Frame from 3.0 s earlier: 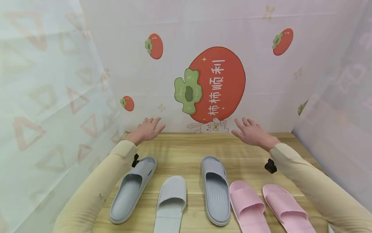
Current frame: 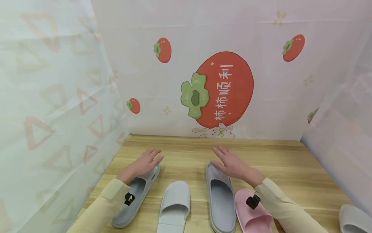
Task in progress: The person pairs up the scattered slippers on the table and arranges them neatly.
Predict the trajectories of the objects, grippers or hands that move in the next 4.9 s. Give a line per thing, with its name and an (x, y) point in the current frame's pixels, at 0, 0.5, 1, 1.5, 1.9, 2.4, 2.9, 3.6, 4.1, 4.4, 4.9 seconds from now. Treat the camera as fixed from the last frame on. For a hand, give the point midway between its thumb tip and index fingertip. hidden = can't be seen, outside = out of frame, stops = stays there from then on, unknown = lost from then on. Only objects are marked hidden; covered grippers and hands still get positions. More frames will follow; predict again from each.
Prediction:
left hand: (161, 154) (161, 157) (158, 161) (156, 165) (156, 168) (155, 172) (154, 174) (152, 179) stops
right hand: (212, 156) (210, 157) (206, 162) (205, 167) (203, 170) (204, 174) (206, 177) (206, 180) (207, 180) (208, 180) (209, 178)

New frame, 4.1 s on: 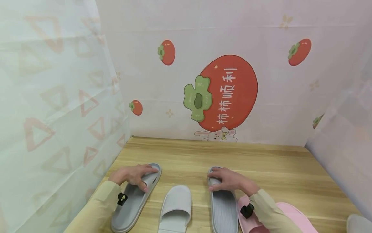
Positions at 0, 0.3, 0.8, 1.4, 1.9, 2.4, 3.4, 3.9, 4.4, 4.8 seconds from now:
blue-gray slipper: (137, 195) (139, 197) (143, 196) (152, 195) (155, 195) (161, 193) (163, 194) (167, 191) (172, 187) (172, 185)
blue-gray slipper: (223, 200) (223, 201) (223, 201) (220, 199) (217, 196) (213, 195) (207, 194) (204, 194) (200, 192) (200, 191)
left hand: (151, 182) (151, 182) (153, 180) (161, 177) (165, 176) (168, 174) (172, 173) (177, 169) (180, 165) (180, 165)
right hand: (209, 185) (210, 184) (212, 183) (211, 179) (209, 176) (204, 173) (199, 173) (195, 173) (191, 172) (191, 170)

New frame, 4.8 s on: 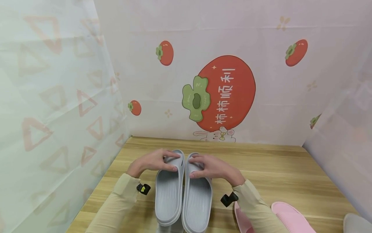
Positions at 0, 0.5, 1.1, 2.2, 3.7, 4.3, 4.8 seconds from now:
blue-gray slipper: (170, 185) (170, 182) (169, 178) (170, 174) (174, 166) (174, 164) (175, 162)
blue-gray slipper: (198, 191) (197, 188) (194, 184) (195, 179) (196, 171) (197, 168) (197, 166)
left hand: (179, 164) (179, 162) (180, 158) (181, 156) (184, 150) (185, 149) (185, 147)
right hand: (189, 170) (187, 168) (185, 164) (184, 160) (186, 154) (187, 152) (188, 151)

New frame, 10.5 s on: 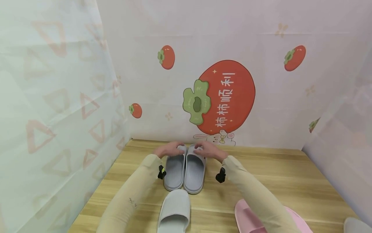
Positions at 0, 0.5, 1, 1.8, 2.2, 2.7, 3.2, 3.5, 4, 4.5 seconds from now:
left hand: (184, 150) (185, 148) (185, 147) (185, 150) (186, 152) (185, 157) (188, 161) (189, 164) (191, 166) (193, 171)
right hand: (194, 151) (195, 149) (199, 150) (209, 150) (215, 150) (222, 153) (224, 157) (231, 157) (241, 157) (251, 157)

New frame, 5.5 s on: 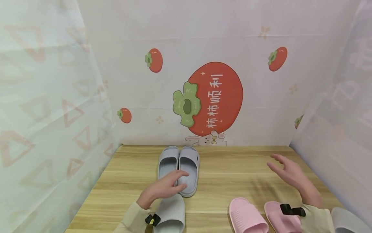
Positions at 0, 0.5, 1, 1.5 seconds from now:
left hand: (188, 182) (186, 188) (186, 191) (187, 198)
right hand: (272, 161) (282, 163) (292, 168) (300, 174)

